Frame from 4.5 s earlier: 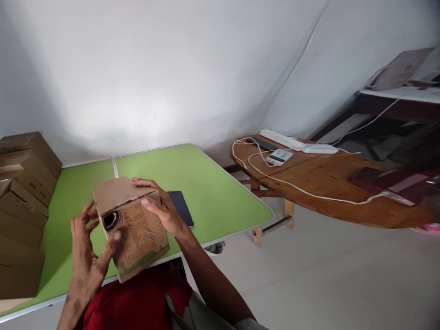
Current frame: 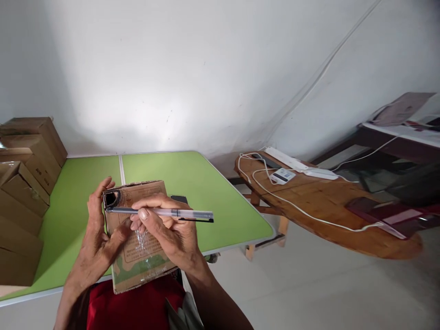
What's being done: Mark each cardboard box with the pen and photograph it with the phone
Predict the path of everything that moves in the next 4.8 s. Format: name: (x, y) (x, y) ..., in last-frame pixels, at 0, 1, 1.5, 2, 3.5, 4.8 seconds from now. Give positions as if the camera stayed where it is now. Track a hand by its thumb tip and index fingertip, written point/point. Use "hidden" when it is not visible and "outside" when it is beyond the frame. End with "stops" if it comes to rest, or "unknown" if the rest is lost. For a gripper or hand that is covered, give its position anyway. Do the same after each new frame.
cardboard box with green print: (141, 237) (136, 234) hidden hidden (122, 240) (123, 231)
black and silver pen: (162, 214) hidden (171, 203) (173, 210) stops
smartphone: (180, 202) (180, 202) (180, 202) (180, 203) (165, 225) (157, 214)
right hand: (135, 213)/(130, 211) (211, 162)/(188, 166) (155, 209)/(157, 211) (170, 218)/(187, 207) (193, 235)/(157, 218) (162, 218)/(167, 215)

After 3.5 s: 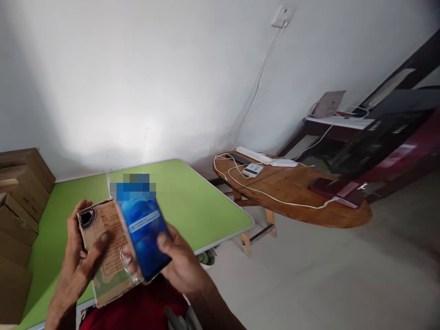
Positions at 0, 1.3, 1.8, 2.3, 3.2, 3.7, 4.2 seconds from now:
cardboard box with green print: (109, 252) (130, 234) (116, 236) (167, 162) (170, 150) (165, 148) (164, 145)
left hand: (106, 229)/(89, 202) (101, 226)/(79, 199) unknown
right hand: (158, 232)/(136, 225) (153, 229)/(159, 225) (122, 271)/(128, 217) (170, 178)/(161, 177) (172, 157)/(183, 156) (159, 170)/(171, 163) (162, 167)/(171, 164)

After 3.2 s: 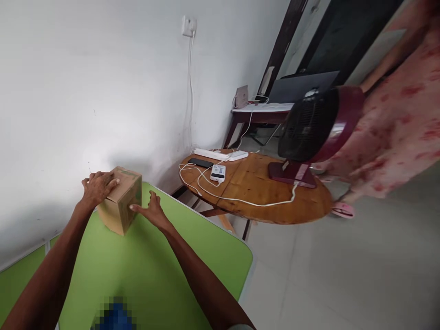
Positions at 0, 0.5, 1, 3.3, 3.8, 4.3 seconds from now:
cardboard box with green print: (120, 200) (115, 196) (120, 184) (110, 210) stops
left hand: (117, 178)/(114, 174) (123, 205)/(93, 193) (121, 202)/(106, 190) unknown
right hand: (128, 206)/(145, 192) (121, 221)/(134, 200) (126, 208)/(136, 199) unknown

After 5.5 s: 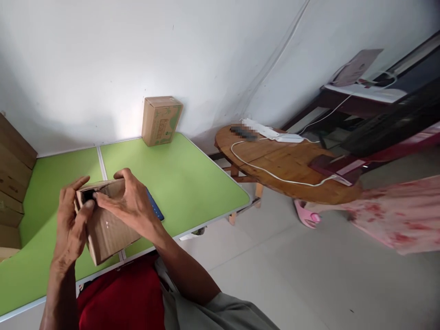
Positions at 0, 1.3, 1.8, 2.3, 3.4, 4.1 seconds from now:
plain cardboard box: (110, 222) (85, 212) (86, 216) (84, 218) (98, 225) (100, 230)
black and silver pen: hidden (133, 201) (130, 212) (139, 190) (150, 221) (112, 209)
right hand: (93, 195)/(111, 179) (139, 208)/(137, 204) (131, 209)/(126, 205) (137, 187)/(131, 188) (143, 208)/(122, 207) (103, 208)/(87, 206)

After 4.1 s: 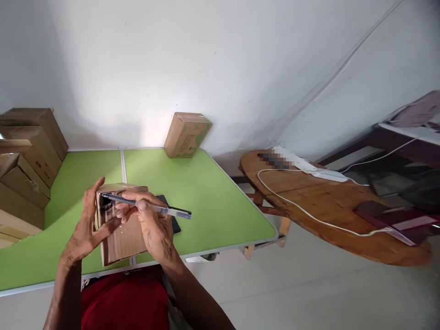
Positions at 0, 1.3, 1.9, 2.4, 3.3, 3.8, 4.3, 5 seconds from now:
plain cardboard box: (122, 225) (128, 221) (119, 215) (128, 220) (127, 226) (118, 227) (130, 223) (121, 226)
black and silver pen: (146, 205) (187, 173) (135, 203) hidden hidden hidden hidden hidden
smartphone: (169, 214) (169, 214) (169, 214) (169, 210) hidden (186, 244) (174, 219) (167, 218)
left hand: (118, 215)/(104, 180) (118, 209)/(104, 182) (105, 204)/(97, 183) (117, 204)/(104, 179) (115, 212)/(110, 188) (115, 209)/(105, 183) (115, 205)/(103, 180) (106, 208)/(97, 185)
right hand: (139, 203)/(123, 198) (171, 164)/(161, 172) (138, 213)/(139, 212) (157, 225)/(168, 214) (126, 263)/(121, 221) (146, 249)/(137, 216) (167, 219)/(170, 221) (167, 222)/(172, 220)

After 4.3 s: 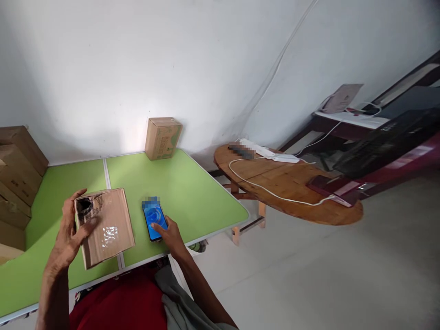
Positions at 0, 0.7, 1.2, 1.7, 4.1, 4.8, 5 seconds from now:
plain cardboard box: (106, 227) (100, 231) (75, 232) (158, 153) (171, 150) stops
taped cardboard box with white label: (12, 241) (12, 241) (12, 241) hidden (72, 215) (107, 221) (89, 229)
left hand: (95, 214)/(84, 192) (87, 219)/(79, 198) (25, 238)/(50, 213) (152, 171)/(143, 159) (44, 244)/(57, 222) (76, 226)/(80, 193) (45, 213)/(74, 199)

